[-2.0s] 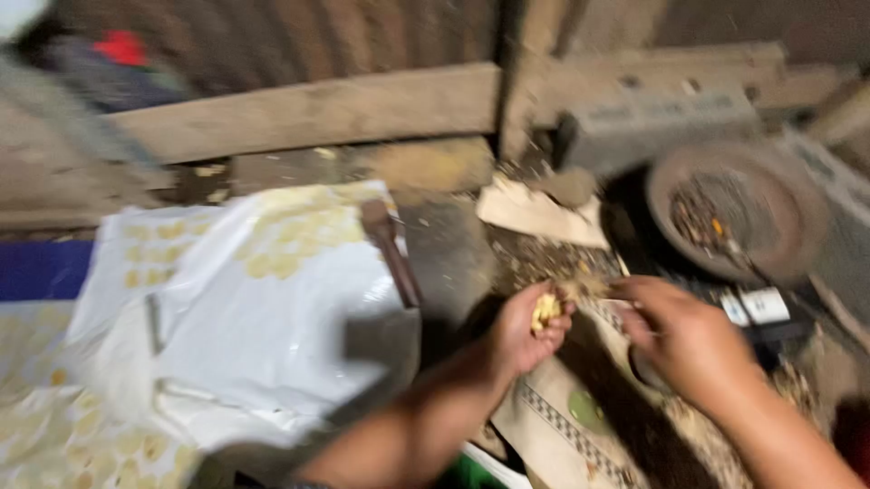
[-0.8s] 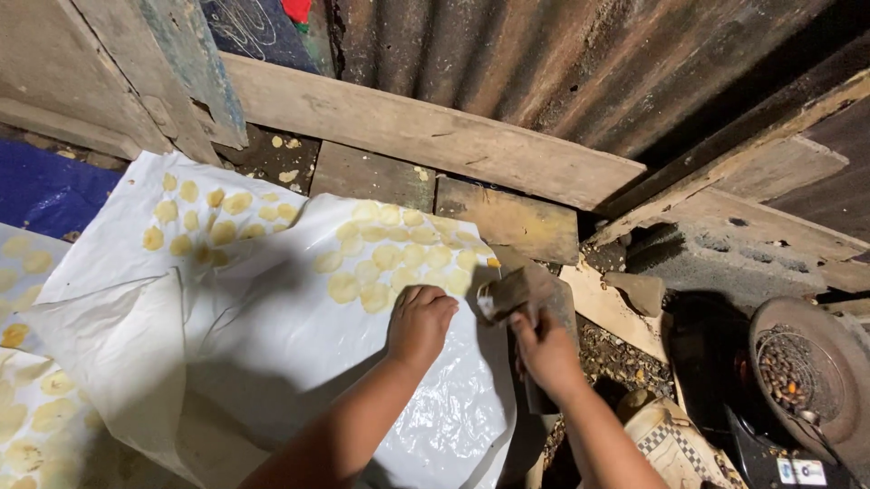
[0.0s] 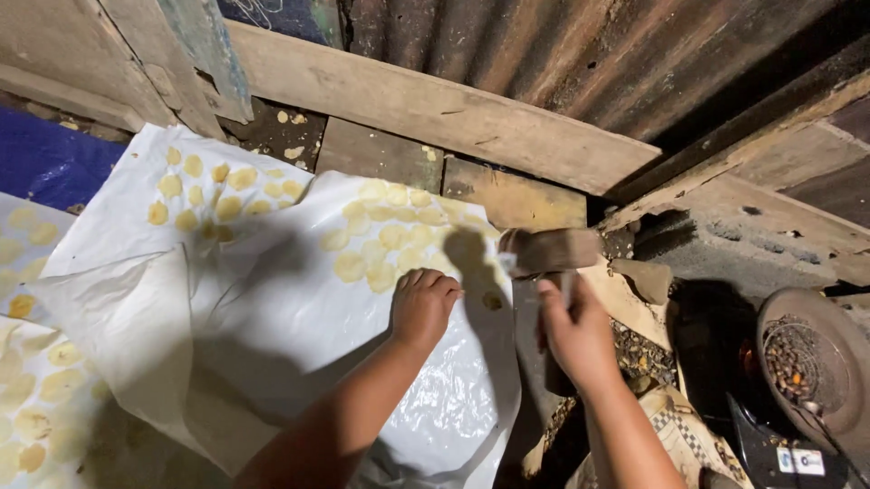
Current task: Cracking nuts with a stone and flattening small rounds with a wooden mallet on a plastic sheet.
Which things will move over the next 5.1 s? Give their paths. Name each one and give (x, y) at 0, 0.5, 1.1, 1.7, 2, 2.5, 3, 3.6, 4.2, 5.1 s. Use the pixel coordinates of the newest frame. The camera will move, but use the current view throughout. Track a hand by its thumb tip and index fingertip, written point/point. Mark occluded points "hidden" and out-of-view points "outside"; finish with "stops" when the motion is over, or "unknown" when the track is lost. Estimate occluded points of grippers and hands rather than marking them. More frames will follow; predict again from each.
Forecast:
wooden mallet: (555, 261) (490, 284) (520, 247) (478, 276) (519, 261) (472, 250) (482, 240) (435, 283) (422, 285) (436, 269)
left hand: (459, 295)/(455, 289) (436, 315)/(434, 297) (434, 290)/(432, 280) (414, 290)/(421, 273) (412, 307)/(418, 269) (412, 309)/(414, 296) (408, 297)/(407, 287) (380, 299)/(381, 295) (371, 300)/(367, 289) (371, 305)/(371, 295)
right hand: (536, 287)/(541, 298) (483, 304)/(503, 305) (500, 274)/(521, 283) (475, 289)/(491, 301) (502, 286)/(502, 310) (461, 275)/(482, 284) (478, 267)/(491, 281) (436, 298)/(459, 303) (426, 312)/(452, 311) (433, 293)/(452, 297)

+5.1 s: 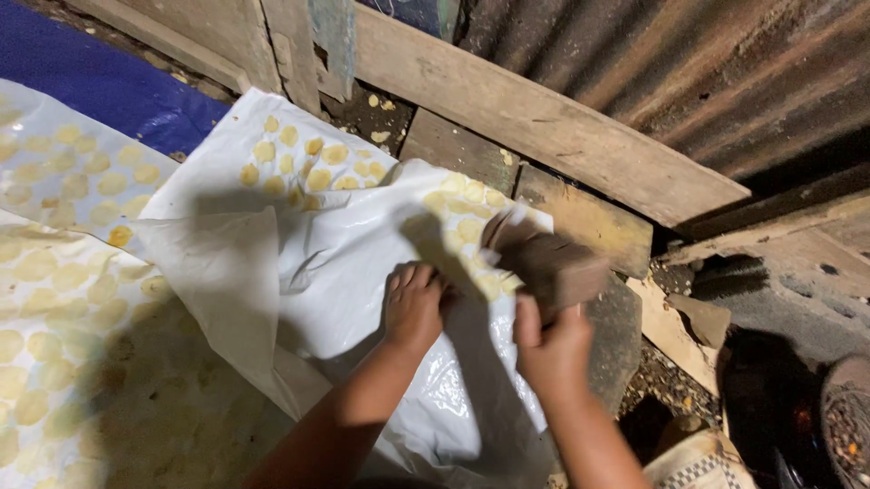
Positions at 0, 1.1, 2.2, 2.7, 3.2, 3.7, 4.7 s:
wooden mallet: (548, 269) (470, 291) (450, 270) (508, 245) (452, 253) (509, 169) (516, 196)
left hand: (441, 295)/(442, 285) (419, 314)/(417, 287) (393, 290)/(398, 283) (410, 286)/(408, 284) (384, 292)/(375, 279) (408, 264)/(396, 260) (394, 288)/(392, 271)
right hand: (525, 293)/(542, 299) (469, 319)/(486, 320) (449, 300)/(471, 301) (503, 280)/(500, 303) (449, 284)/(473, 282) (484, 213)/(483, 250) (491, 246)/(504, 258)

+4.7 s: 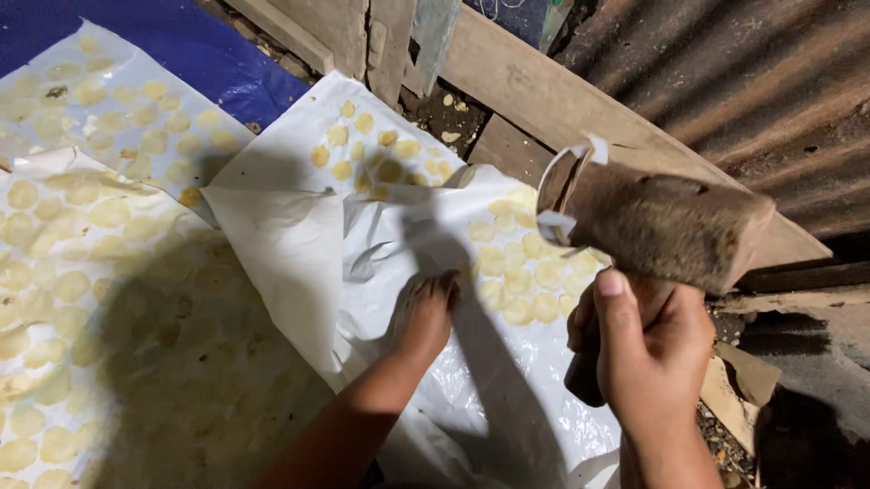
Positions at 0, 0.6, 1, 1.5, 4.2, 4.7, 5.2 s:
wooden mallet: (650, 234) (491, 268) (476, 288) (563, 418) hidden (605, 398) (605, 398)
left hand: (455, 294)/(455, 277) (414, 289)/(420, 263) (416, 289)/(427, 267) (550, 320)/(551, 267) unknown
right hand: (612, 280)/(621, 294) (486, 302)/(508, 297) (475, 322)/(495, 322) (547, 447)/(563, 441) outside outside outside

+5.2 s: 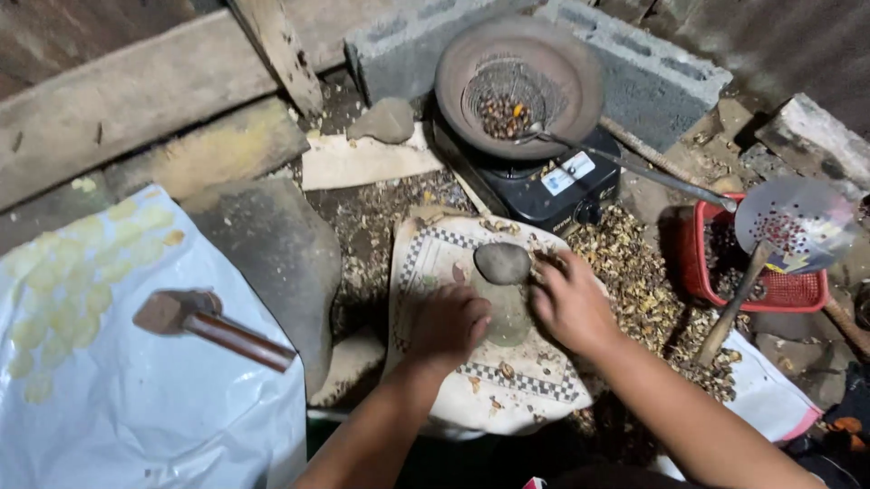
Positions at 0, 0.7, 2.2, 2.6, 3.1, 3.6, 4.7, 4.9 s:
round grey stone: (502, 262) (525, 308) (494, 303) (501, 292) (493, 293) (493, 298) (490, 291) (472, 296)
left hand: (487, 317)/(484, 313) (494, 321)/(489, 310) (478, 315)/(470, 296) (460, 312)/(467, 295) (474, 312)/(468, 295) (466, 312)/(463, 300) (471, 311)/(464, 296) (453, 307)/(452, 292)
right hand: (534, 294)/(532, 270) (522, 323)/(527, 287) (493, 320)/(493, 286) (495, 305)/(500, 278) (492, 314)/(495, 280) (496, 319)/(498, 287) (492, 311)/(496, 278) (476, 313)/(476, 280)

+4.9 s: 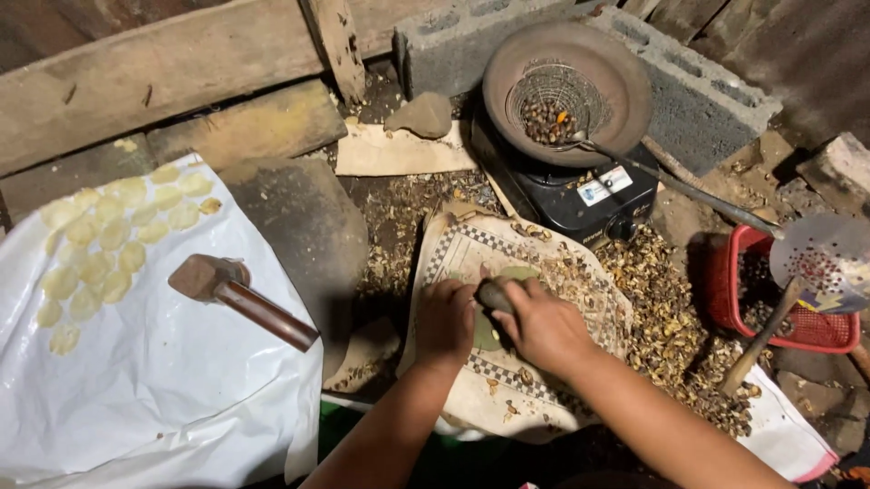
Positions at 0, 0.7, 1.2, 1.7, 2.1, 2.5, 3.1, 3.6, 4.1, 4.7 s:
round grey stone: (498, 295) (505, 288) (504, 283) (501, 282) (500, 298) (496, 276) (498, 283) (490, 280) (474, 280) (480, 279)
left hand: (475, 305)/(476, 289) (478, 306)/(476, 290) (478, 302)/(474, 295) (468, 305)/(469, 292) (482, 308)/(474, 299) (460, 307)/(463, 293) (477, 303)/(470, 294) (454, 301)/(458, 278) (455, 298)/(456, 272) (454, 293)/(456, 279)
right hand: (501, 312)/(504, 279) (511, 312)/(507, 277) (511, 309)/(515, 280) (500, 305)/(505, 273) (506, 320)/(510, 289) (493, 300)/(502, 271) (503, 304)/(506, 270) (494, 301)/(502, 274) (483, 300)/(484, 267) (488, 298)/(491, 268)

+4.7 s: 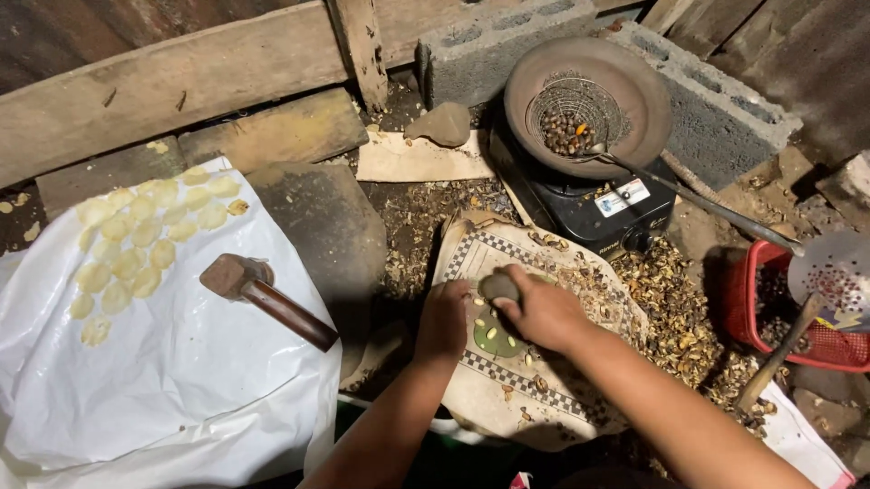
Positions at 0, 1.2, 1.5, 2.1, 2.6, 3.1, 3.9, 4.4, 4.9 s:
round grey stone: (499, 288) (505, 293) (504, 309) (564, 302) (583, 307) stops
left hand: (471, 302)/(474, 288) (511, 347)/(477, 292) (510, 349)/(480, 292) (501, 293)/(504, 289) (483, 330)/(471, 341) (499, 389)/(495, 374) (472, 337)/(478, 328) (488, 324)/(492, 322) (476, 298)/(477, 292)
right hand: (506, 307)/(509, 277) (517, 316)/(508, 280) (524, 326)/(510, 288) (564, 319)/(562, 298) (524, 344)/(532, 334) (534, 307)/(520, 310) (525, 301)/(514, 315) (533, 334)/(509, 335) (537, 320)/(522, 322)

